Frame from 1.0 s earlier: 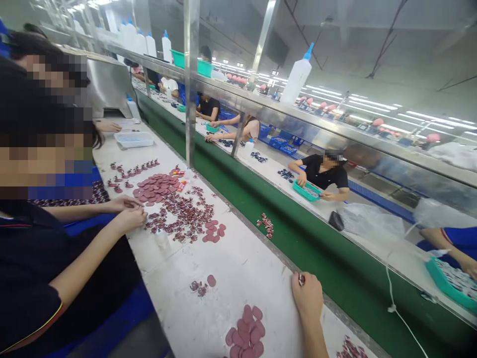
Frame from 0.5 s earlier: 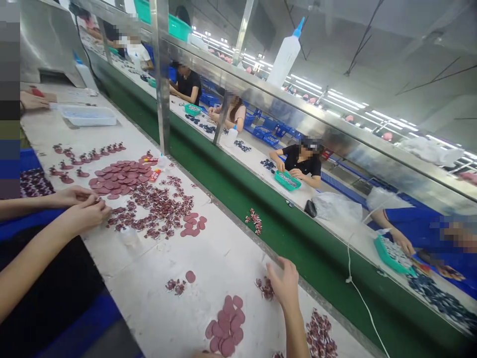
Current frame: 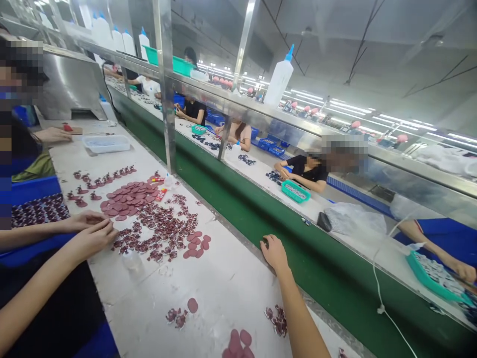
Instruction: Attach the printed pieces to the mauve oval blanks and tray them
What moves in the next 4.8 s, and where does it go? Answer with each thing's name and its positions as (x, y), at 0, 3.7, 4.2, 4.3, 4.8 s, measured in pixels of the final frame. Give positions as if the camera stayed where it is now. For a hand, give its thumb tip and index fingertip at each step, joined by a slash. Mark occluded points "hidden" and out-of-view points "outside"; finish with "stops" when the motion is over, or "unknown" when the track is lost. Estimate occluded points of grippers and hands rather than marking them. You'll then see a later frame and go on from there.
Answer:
left hand: (118, 217)/(108, 226) outside outside outside outside

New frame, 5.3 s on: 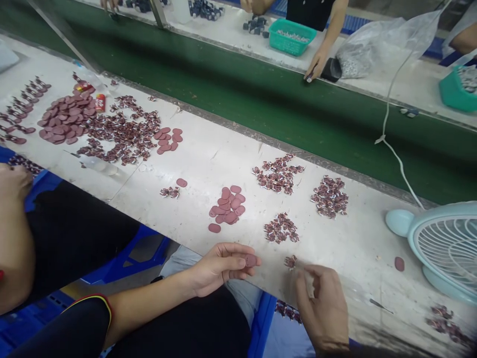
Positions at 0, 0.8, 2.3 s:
mauve oval blank: (250, 261) (264, 280) (275, 289)
small maroon printed piece: (291, 263) (273, 282) (283, 288)
left hand: (251, 263)/(253, 256) (262, 288)/(263, 270) (275, 298)/(268, 291)
right hand: (294, 268)/(293, 270) (269, 289)/(265, 277) (275, 292)/(275, 289)

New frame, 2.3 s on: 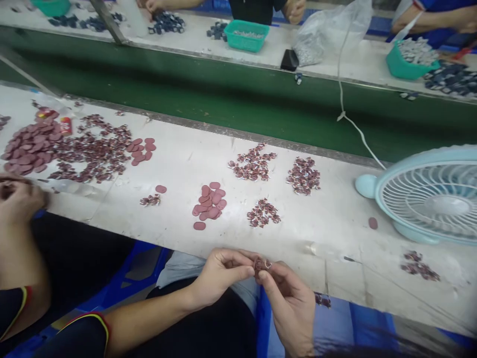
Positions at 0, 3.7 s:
left hand: (259, 274)/(254, 271) (203, 228)/(206, 231)
right hand: (258, 269)/(258, 267) (320, 260)/(301, 244)

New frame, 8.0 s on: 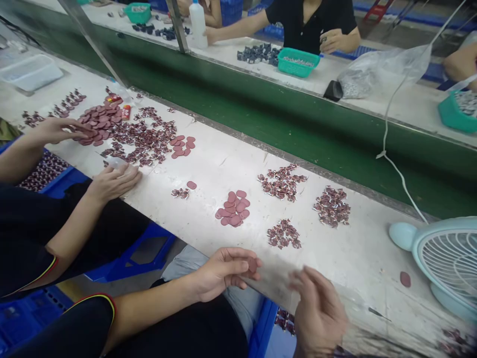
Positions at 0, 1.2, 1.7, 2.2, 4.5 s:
mauve oval blank: (251, 266) (241, 260) (259, 285) (282, 299) outside
small maroon printed piece: hidden hidden (280, 293) (287, 294) outside
left hand: (253, 266)/(257, 260) (244, 260)/(247, 255) (258, 291)/(265, 278) (265, 303)/(268, 283) (236, 233)/(244, 229)

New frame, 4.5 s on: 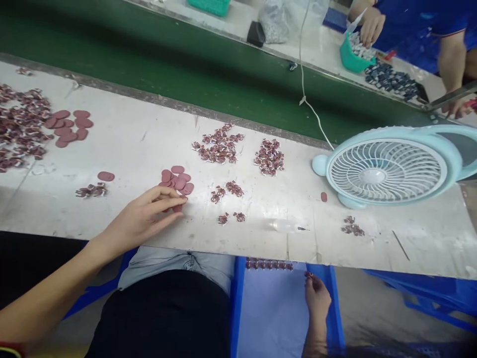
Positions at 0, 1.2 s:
mauve oval blank: (178, 207) (185, 241)
left hand: (179, 212)/(188, 204) (184, 246)/(195, 232)
right hand: (307, 272)/(309, 275) (326, 261)/(300, 269)

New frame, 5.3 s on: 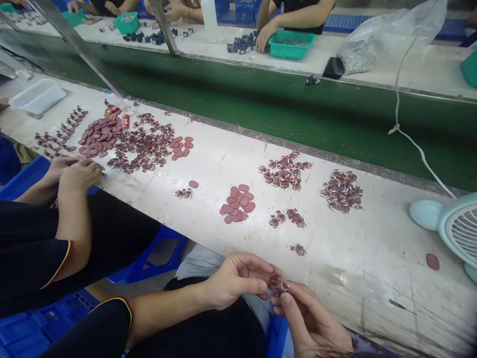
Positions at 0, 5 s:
left hand: (269, 292)/(269, 274) (285, 301)/(291, 284)

